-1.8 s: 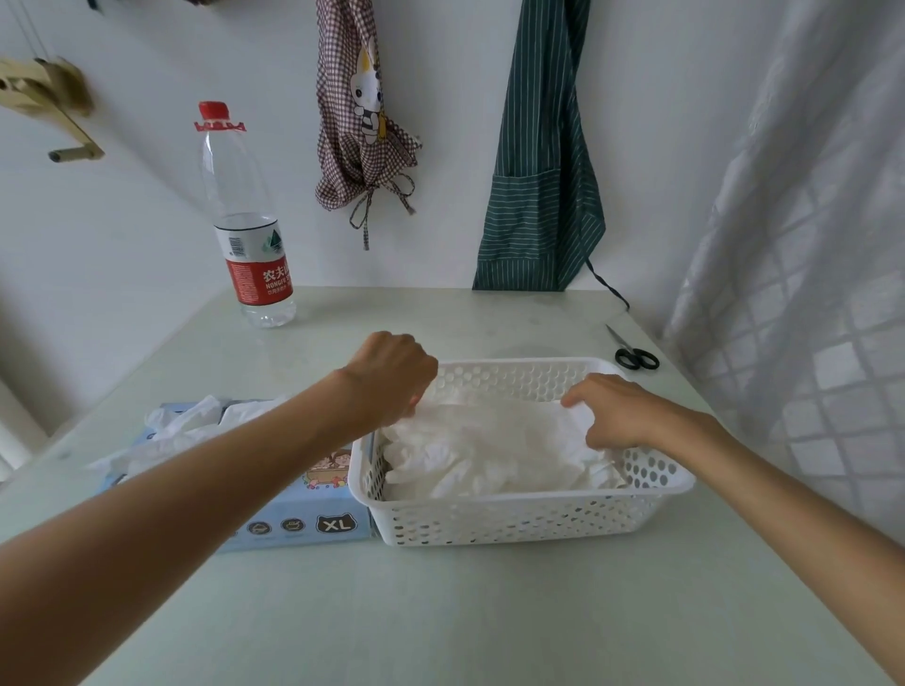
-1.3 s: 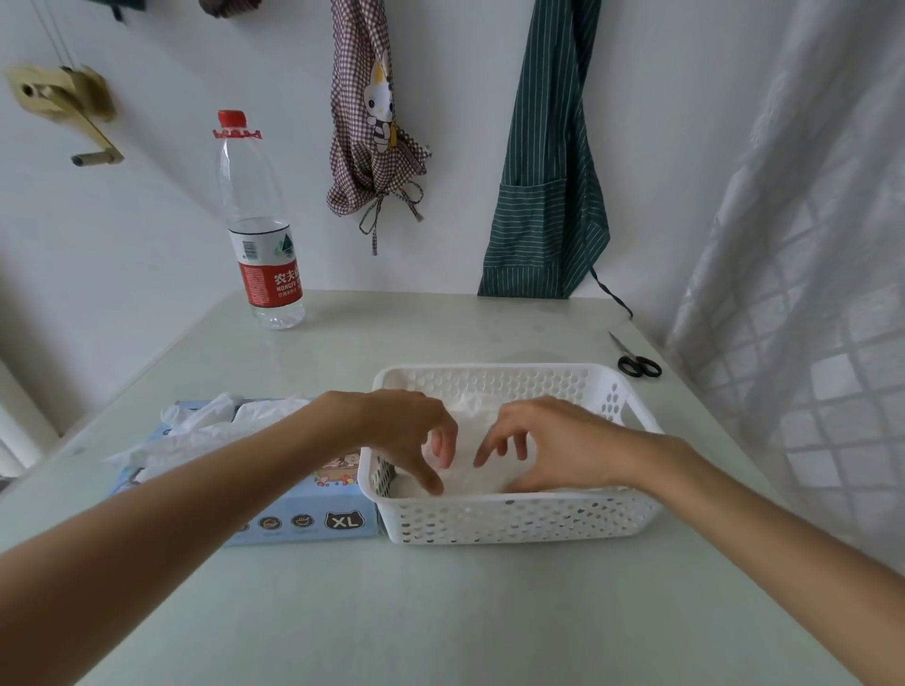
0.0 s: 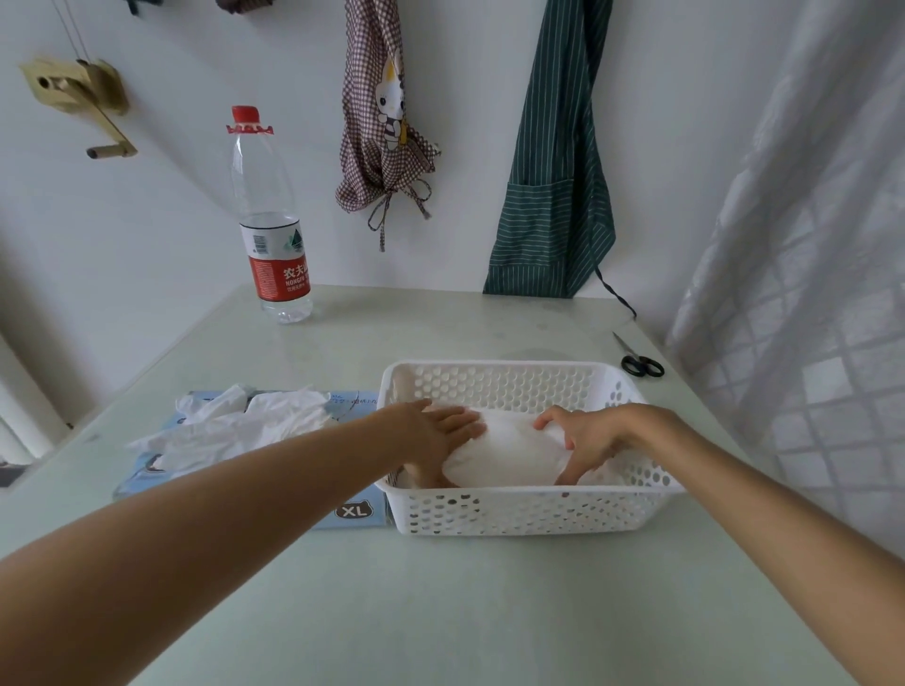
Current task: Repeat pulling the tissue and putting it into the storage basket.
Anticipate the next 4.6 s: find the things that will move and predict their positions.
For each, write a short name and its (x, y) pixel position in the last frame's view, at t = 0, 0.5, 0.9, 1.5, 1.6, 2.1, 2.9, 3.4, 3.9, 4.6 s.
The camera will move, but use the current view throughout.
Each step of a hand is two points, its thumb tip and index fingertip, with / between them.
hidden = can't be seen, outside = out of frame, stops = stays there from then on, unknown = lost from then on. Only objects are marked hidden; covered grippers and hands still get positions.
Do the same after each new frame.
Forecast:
white disposable glove: (262, 421) (262, 421) (256, 427) (250, 405) (251, 382) (264, 384) (447, 262) (510, 399) (509, 439) (507, 440)
left hand: (460, 490)/(484, 418) (442, 472)/(431, 403) (232, 437)/(240, 411) (209, 383)/(245, 338) (249, 411)/(256, 347) (260, 371)/(273, 372) (372, 253)/(391, 281) (452, 335)/(454, 340) (456, 375)/(458, 379) (449, 455)/(438, 454)
right hand: (554, 493)/(533, 424) (595, 475)/(574, 437) (304, 415)/(279, 377) (297, 360)/(285, 361) (301, 346)/(292, 347) (295, 340)/(299, 346) (503, 153)/(539, 219) (590, 331)/(608, 378) (566, 384)/(574, 381) (577, 449)/(558, 445)

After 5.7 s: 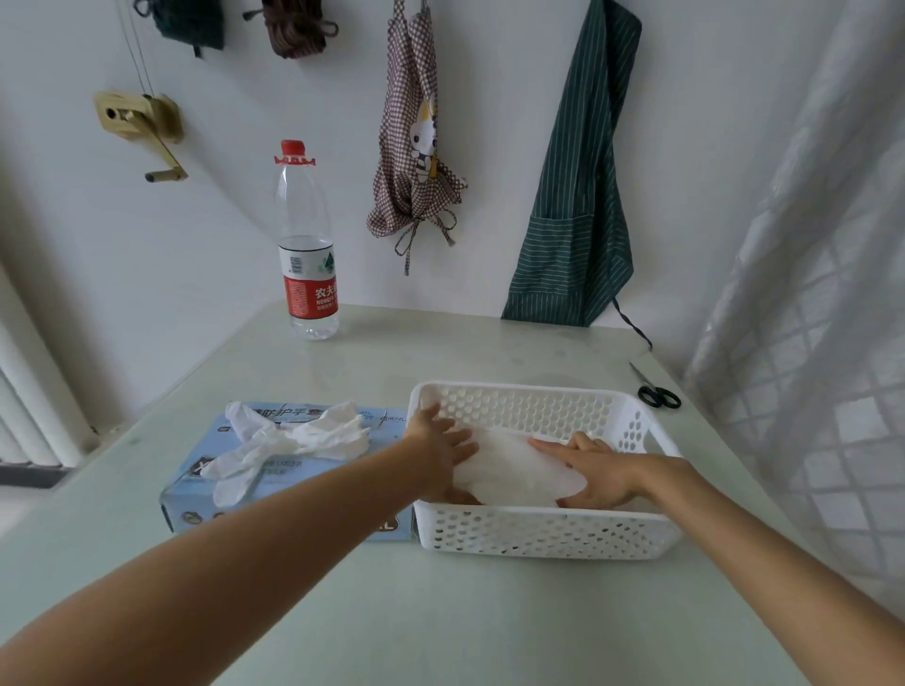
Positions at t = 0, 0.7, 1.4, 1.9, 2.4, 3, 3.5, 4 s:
white disposable glove: (512, 470) (555, 473) stops
white disposable glove: (297, 438) (270, 435) (277, 424) (338, 391) (409, 363) (463, 332) (564, 374) (555, 355)
left hand: (460, 467)/(458, 426) (269, 450)/(280, 435) (326, 397)/(329, 361) (316, 444)/(330, 438) (286, 412)/(294, 408) (476, 301)/(474, 313) (550, 321)/(550, 328) (501, 307)/(508, 319)
right hand: (549, 506)/(532, 434) (314, 435)/(310, 411) (333, 393)/(343, 398) (413, 357)/(404, 360) (482, 291)/(476, 291) (511, 230)/(499, 240) (593, 260)/(582, 274) (614, 262)/(610, 271)

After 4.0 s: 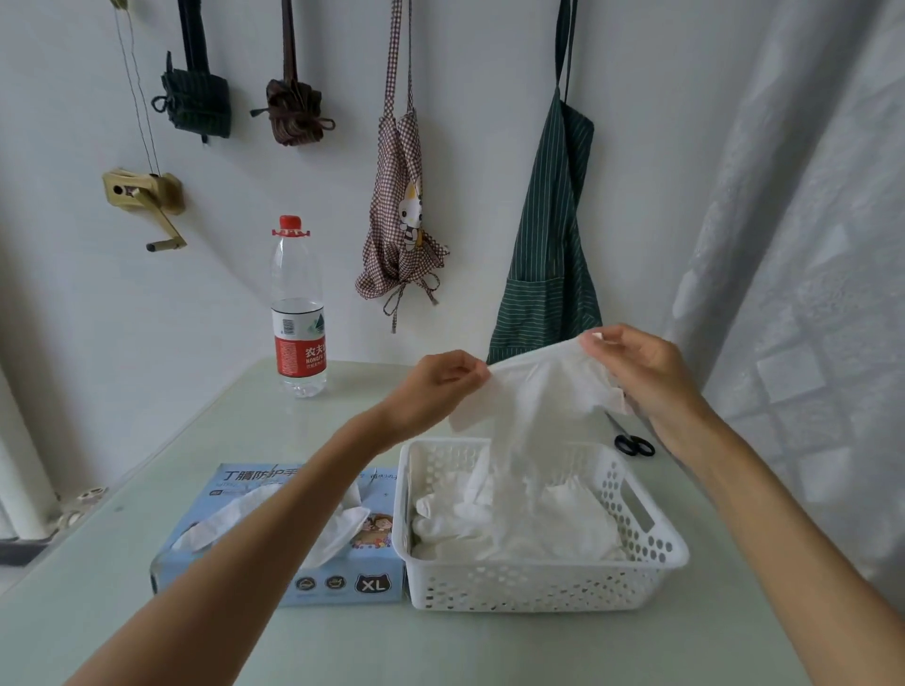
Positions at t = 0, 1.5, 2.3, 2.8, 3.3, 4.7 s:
white disposable glove: (534, 417) (526, 522) (515, 524) (510, 522) (514, 520) (453, 514)
white disposable glove: (254, 516) (254, 516) (254, 516) (254, 516) (254, 516) (282, 506)
left hand: (485, 371)/(492, 382) (477, 527)/(480, 486) (496, 519)/(502, 465) (479, 556)/(475, 477) (452, 545)/(462, 494) (256, 499)/(276, 475)
right hand: (581, 332)/(579, 340) (566, 488)/(567, 464) (544, 534)/(502, 481) (536, 556)/(503, 483) (609, 541)/(547, 499) (299, 534)/(296, 526)

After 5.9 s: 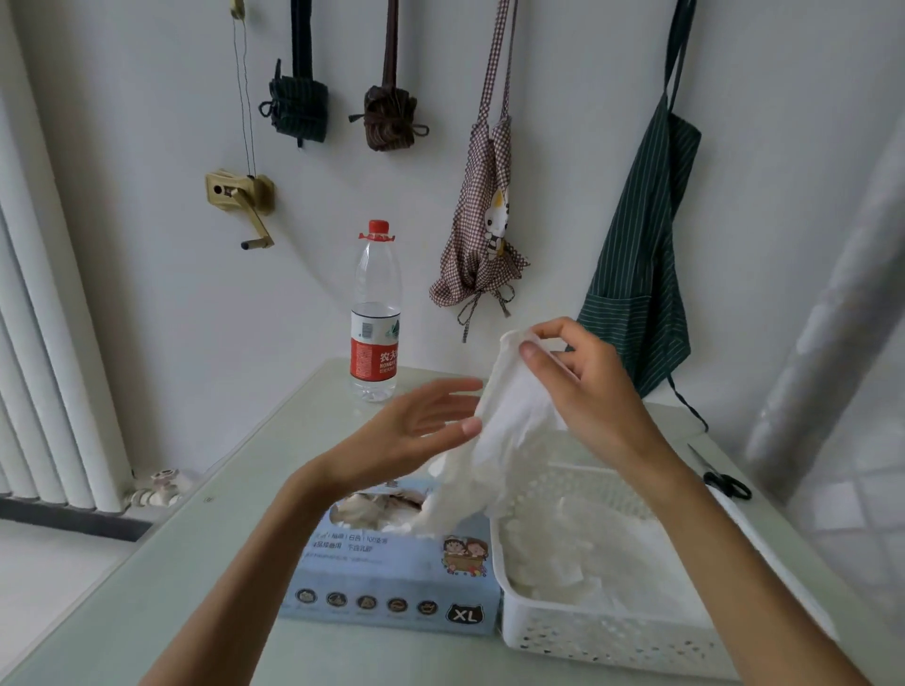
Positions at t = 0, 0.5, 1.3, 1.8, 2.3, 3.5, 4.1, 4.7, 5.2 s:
white disposable glove: (495, 424) (697, 460) (633, 528) (618, 555) (597, 555) stops
white disposable glove: hidden hidden hidden hidden hidden hidden (413, 524) (402, 495) (422, 448)
left hand: (486, 422)/(488, 390) (640, 465)/(625, 441) (558, 440)/(569, 446) (582, 479)/(614, 485) (574, 568)/(575, 500) (426, 503)/(431, 449) (352, 550)/(344, 459) (354, 553)/(344, 460) (420, 477)/(412, 378)
right hand: (521, 339)/(518, 342) (748, 318)/(735, 328) (723, 479)/(720, 472) (713, 515)/(686, 506) (624, 575)/(601, 525) (536, 503)/(533, 503) (452, 527)/(446, 532) (399, 423)/(394, 426) (424, 366)/(418, 366)

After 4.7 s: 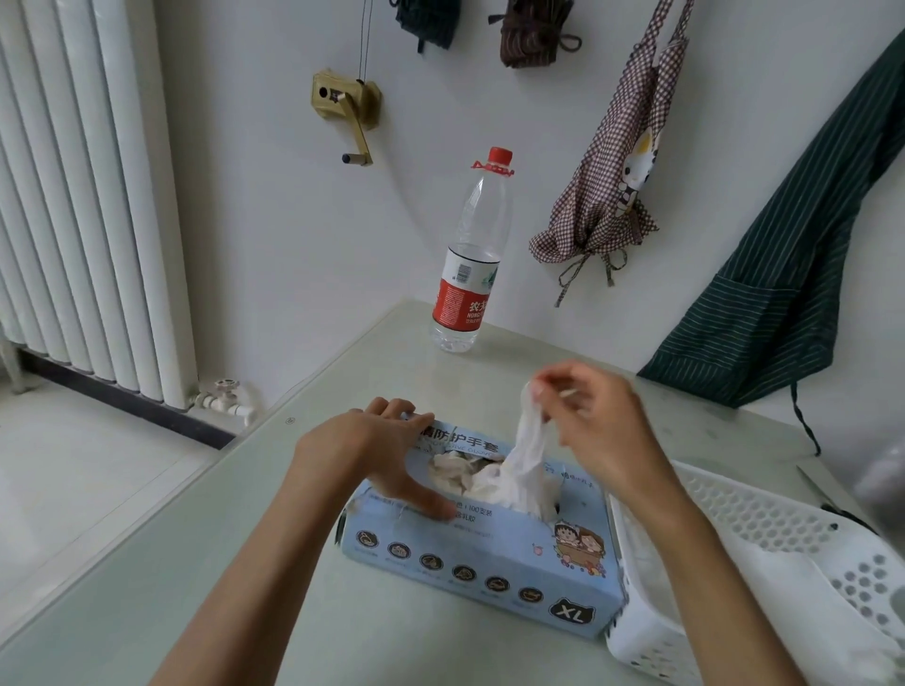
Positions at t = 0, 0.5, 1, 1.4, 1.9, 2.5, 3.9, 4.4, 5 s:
white disposable glove: (523, 467) (573, 421) (549, 427) (577, 418) (705, 437) (810, 482) (742, 584) (730, 579) (724, 580)
left hand: (452, 515)/(436, 411) (578, 456)/(555, 335) (569, 394)/(575, 382) (577, 436)/(559, 408) (684, 421)/(670, 422) (723, 391)/(738, 400) (734, 509)/(676, 493) (649, 495)/(650, 481) (662, 595)/(684, 518)
right hand: (529, 384)/(524, 387) (592, 322)/(582, 321) (597, 445)/(587, 312) (590, 405)/(592, 390) (803, 421)/(777, 404) outside/(873, 417) (866, 546)/(861, 549) (844, 562)/(822, 554) (791, 659)/(741, 556)

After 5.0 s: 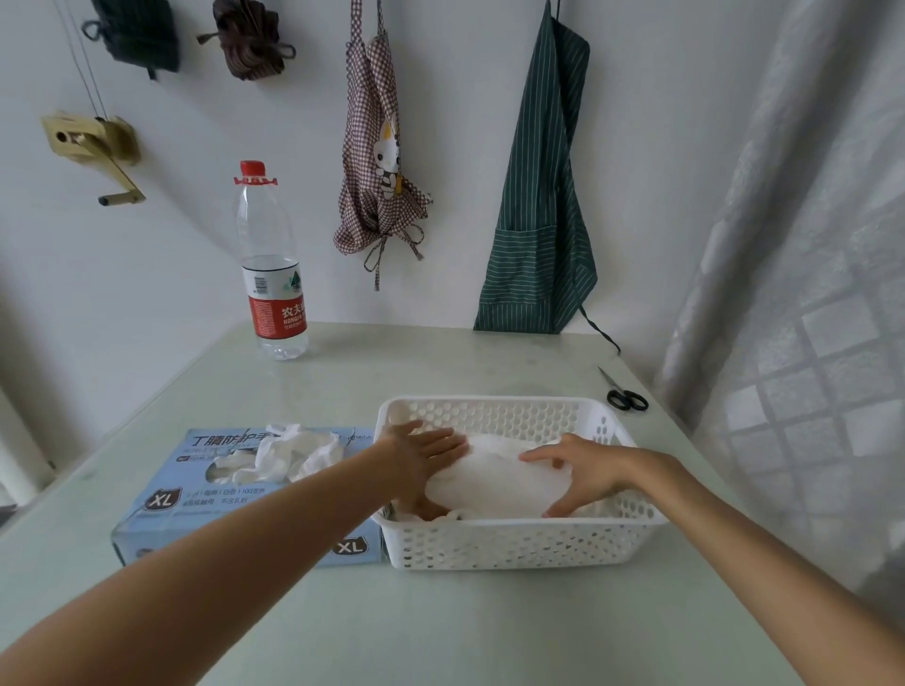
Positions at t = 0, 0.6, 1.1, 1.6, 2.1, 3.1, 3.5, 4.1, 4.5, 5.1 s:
white disposable glove: (495, 478) (473, 475) (495, 482) stops
white disposable glove: (290, 453) (290, 453) (290, 453) (283, 411) (237, 448) (244, 429) (273, 400) (266, 410) (383, 376) (476, 368)
left hand: (449, 507)/(469, 440) (449, 529)/(442, 464) (252, 477)/(234, 415) (246, 507)/(218, 424) (242, 399)/(252, 397) (257, 396)/(262, 389) (245, 386)/(262, 386) (306, 317)/(325, 319) (370, 306)/(376, 307) (411, 317)/(413, 315)
right hand: (542, 517)/(517, 454) (488, 517)/(477, 514) (363, 422)/(362, 424) (303, 377)/(308, 385) (271, 463)/(284, 412) (312, 410)/(315, 385) (336, 333)/(335, 331) (281, 411)/(334, 377) (434, 364)/(451, 378) (552, 338)/(555, 327)

